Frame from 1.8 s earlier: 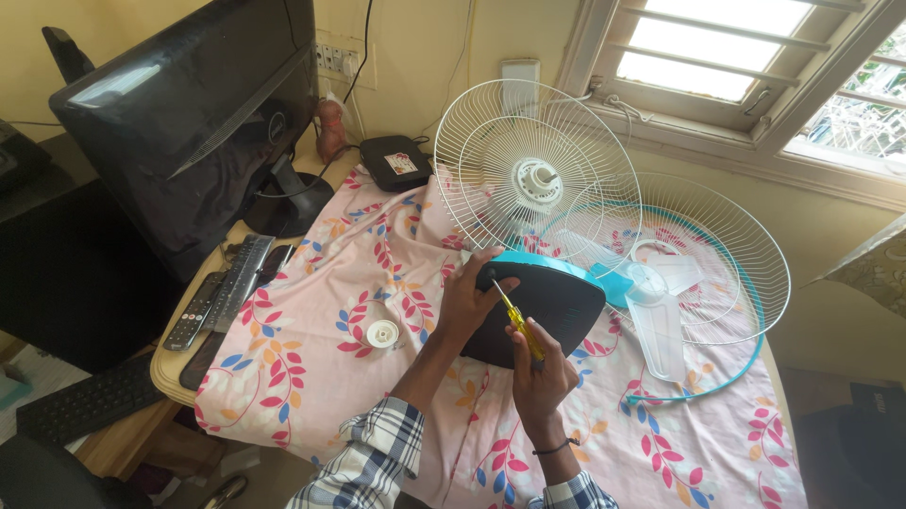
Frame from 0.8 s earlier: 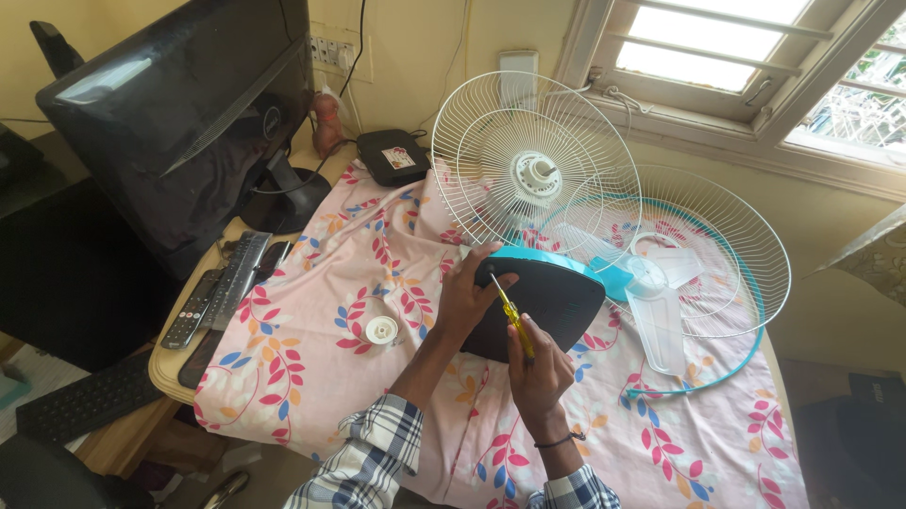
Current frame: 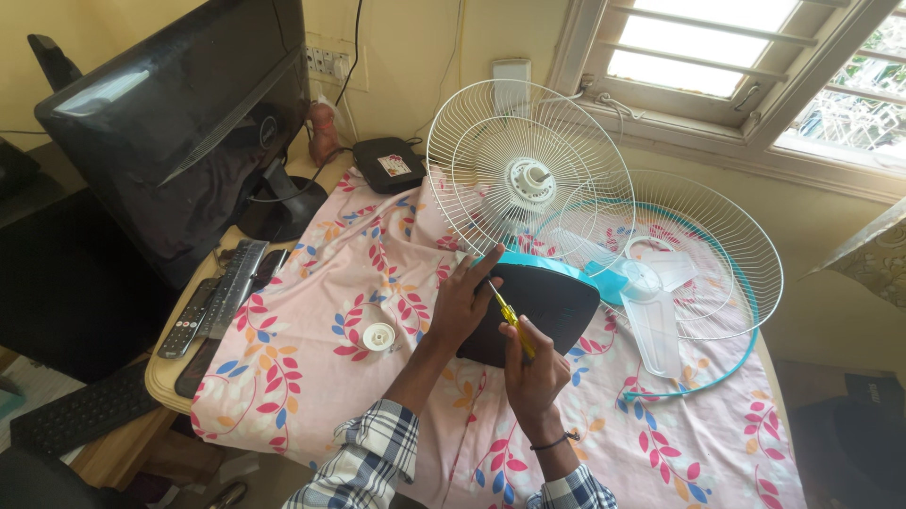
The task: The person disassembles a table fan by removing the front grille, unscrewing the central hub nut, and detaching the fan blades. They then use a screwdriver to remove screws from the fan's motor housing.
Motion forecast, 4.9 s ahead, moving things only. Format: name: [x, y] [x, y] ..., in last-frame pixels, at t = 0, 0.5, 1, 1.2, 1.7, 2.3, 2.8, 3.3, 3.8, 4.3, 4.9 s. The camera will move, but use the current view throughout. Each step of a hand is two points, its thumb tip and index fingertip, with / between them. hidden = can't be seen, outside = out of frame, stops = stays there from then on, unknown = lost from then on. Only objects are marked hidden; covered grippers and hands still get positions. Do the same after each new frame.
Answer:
left hand: [501, 280]/[499, 244] [496, 278]/[499, 244] [499, 278]/[499, 246] [497, 277]/[496, 249] [498, 279]/[497, 249] [499, 278]/[497, 247] [499, 278]/[496, 245] [495, 277]/[494, 243] [496, 279]/[475, 239] [495, 278]/[495, 243] [498, 283]/[493, 246]
right hand: [510, 328]/[523, 318] [499, 337]/[503, 323] [495, 334]/[507, 321] [498, 333]/[513, 331] [489, 351]/[485, 327] [497, 336]/[500, 319] [493, 342]/[493, 324] [500, 331]/[509, 310] [503, 331]/[510, 310] stops

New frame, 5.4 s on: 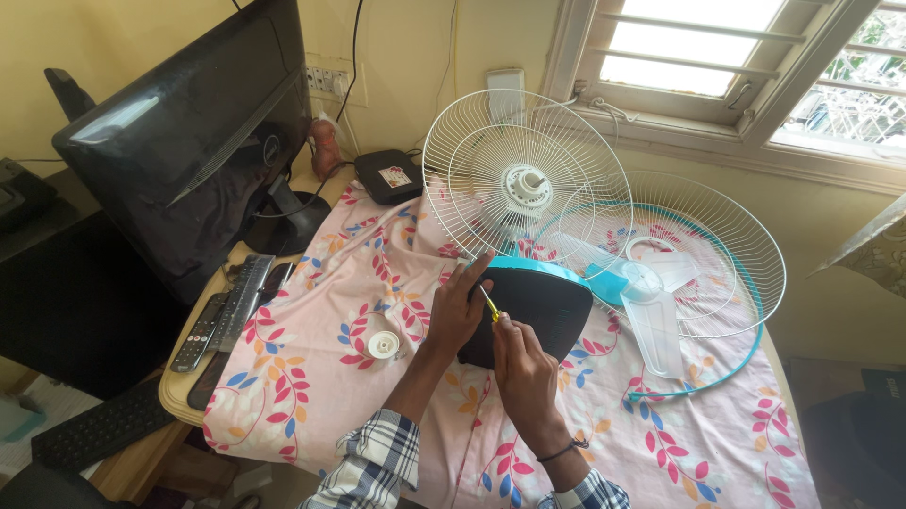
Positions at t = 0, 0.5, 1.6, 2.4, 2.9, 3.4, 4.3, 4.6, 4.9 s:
yellow-handled screwdriver: [494, 312] [495, 311] [524, 322] [544, 321] [552, 314] [577, 325] [505, 317] [492, 316] [493, 317]
left hand: [488, 282]/[488, 250] [489, 281]/[487, 250] [489, 282]/[481, 248] [498, 301]/[471, 237] [513, 308]/[506, 240] [511, 299]/[507, 255] stops
right hand: [497, 330]/[500, 319] [499, 336]/[499, 319] [526, 335]/[532, 314] [558, 331]/[551, 322] [559, 330]/[560, 318] [600, 330]/[586, 327] [509, 329]/[516, 315] [495, 340]/[498, 324] [500, 353]/[492, 323]

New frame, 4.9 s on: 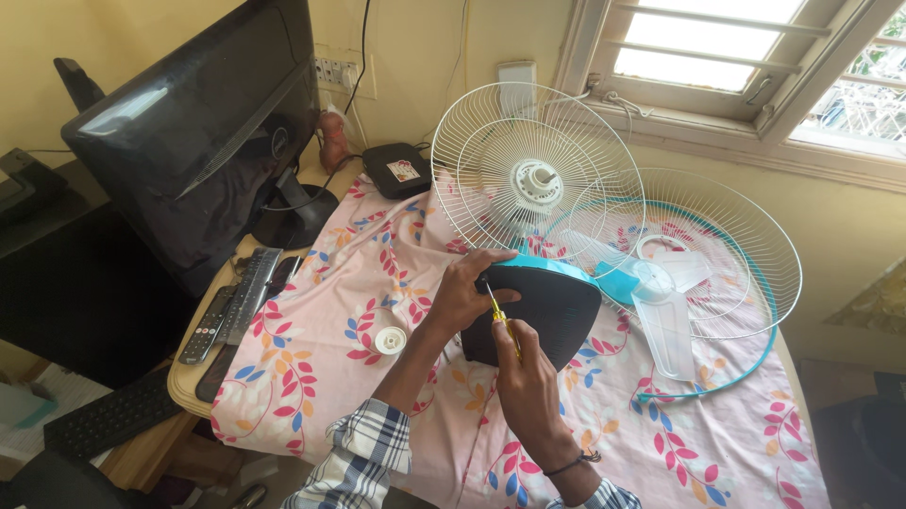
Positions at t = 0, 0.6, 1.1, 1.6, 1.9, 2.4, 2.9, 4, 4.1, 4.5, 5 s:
yellow-handled screwdriver: [500, 315] [502, 316] [502, 316] [498, 309] [500, 316] [499, 313] [498, 303] [499, 312] [500, 313] [503, 318] [527, 312]
left hand: [520, 298]/[514, 251] [520, 299]/[513, 251] [520, 299]/[513, 250] [520, 299]/[511, 252] [521, 298]/[494, 240] [518, 297]/[497, 252] [512, 293]/[488, 245] [513, 293]/[490, 252] stops
right hand: [507, 352]/[499, 321] [499, 336]/[508, 319] [518, 359]/[498, 316] [496, 339]/[500, 314] [498, 333]/[508, 316] [502, 335]/[497, 314] [505, 330]/[506, 310] [502, 328]/[504, 319] [503, 328]/[504, 321] [512, 342]/[511, 317] [539, 336]/[536, 321]

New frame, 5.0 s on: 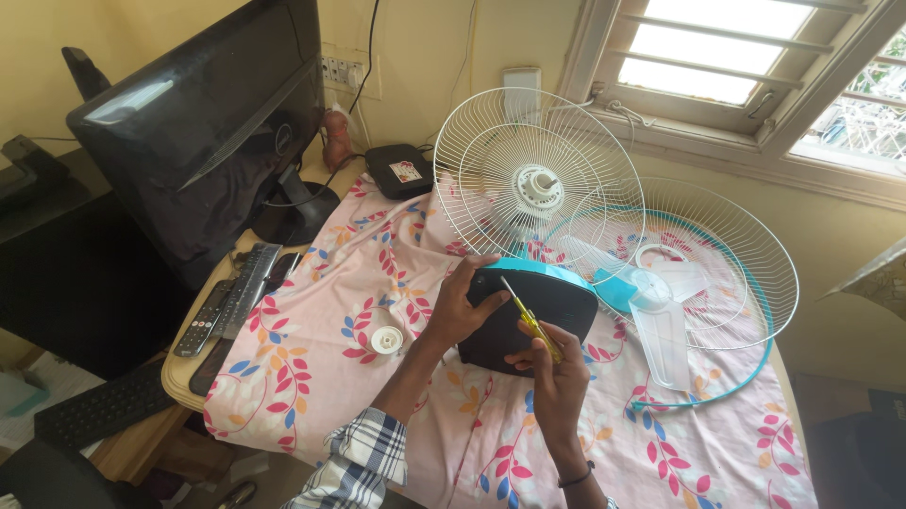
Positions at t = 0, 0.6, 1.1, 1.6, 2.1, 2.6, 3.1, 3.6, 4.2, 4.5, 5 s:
yellow-handled screwdriver: [528, 318] [520, 319] [515, 315] [500, 319] [496, 319] [494, 316] [495, 320] [495, 322] [487, 334] [487, 333] [488, 323]
right hand: [539, 342]/[537, 327] [531, 337]/[532, 320] [524, 331]/[529, 314] [501, 341]/[512, 320] [492, 346]/[493, 324] [497, 342]/[499, 322] [493, 349]/[496, 323] [501, 356]/[494, 328] [466, 359]/[478, 318] [476, 346]/[489, 326] [468, 352]/[482, 325]

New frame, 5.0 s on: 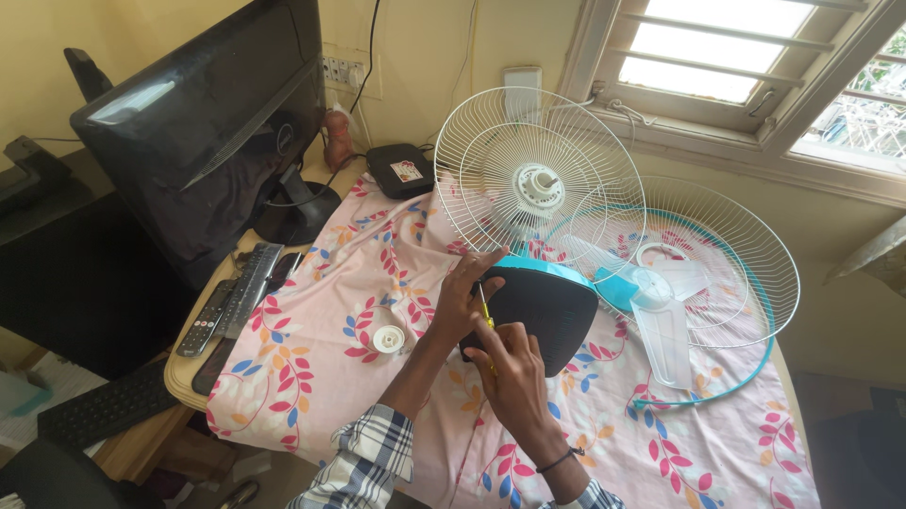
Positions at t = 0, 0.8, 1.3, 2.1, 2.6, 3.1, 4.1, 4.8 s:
yellow-handled screwdriver: [488, 321] [485, 325] [488, 327] [487, 321] [487, 325] [487, 328] [483, 324] [511, 347]
right hand: [469, 350]/[482, 322] [473, 353]/[474, 322] [477, 343]/[493, 317] [488, 348]/[479, 327] [470, 350]/[476, 323] [478, 343]/[487, 315] [483, 352]/[471, 326] [506, 362]/[509, 341]

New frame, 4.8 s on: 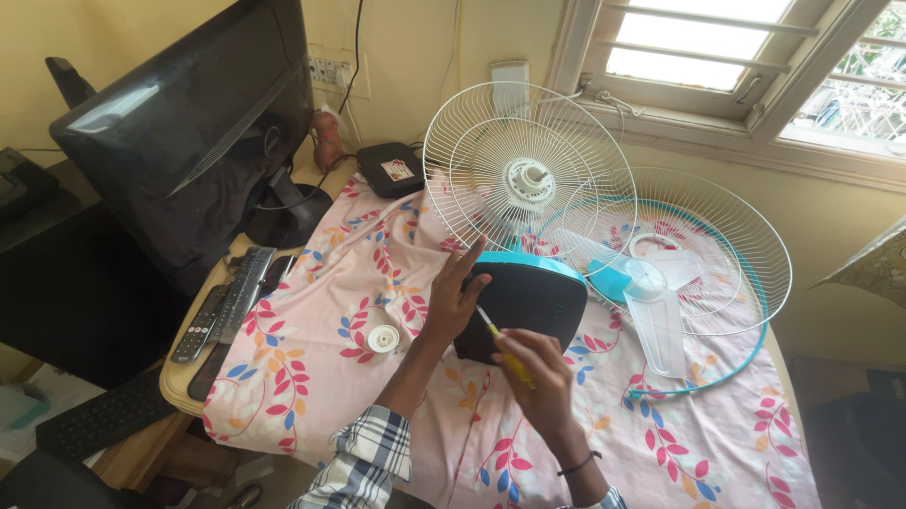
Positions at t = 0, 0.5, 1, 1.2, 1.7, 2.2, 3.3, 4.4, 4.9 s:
yellow-handled screwdriver: [501, 344] [554, 336] [533, 345] [558, 355] [578, 355] [576, 365] stops
left hand: [492, 276]/[480, 236] [478, 271]/[465, 237] [460, 296]/[442, 259] [446, 314]/[446, 292] [445, 323]/[451, 303] [426, 316]/[455, 308] [432, 319]/[452, 309] [448, 335]/[451, 329] [427, 330]/[424, 324]
right hand: [498, 359]/[500, 338] [550, 345]/[557, 331] [536, 354]/[545, 342] [567, 364]/[571, 354] [575, 356]/[587, 359] [500, 368]/[501, 363] [460, 332]/[460, 323] [467, 338]/[465, 328] [464, 339]/[463, 329]

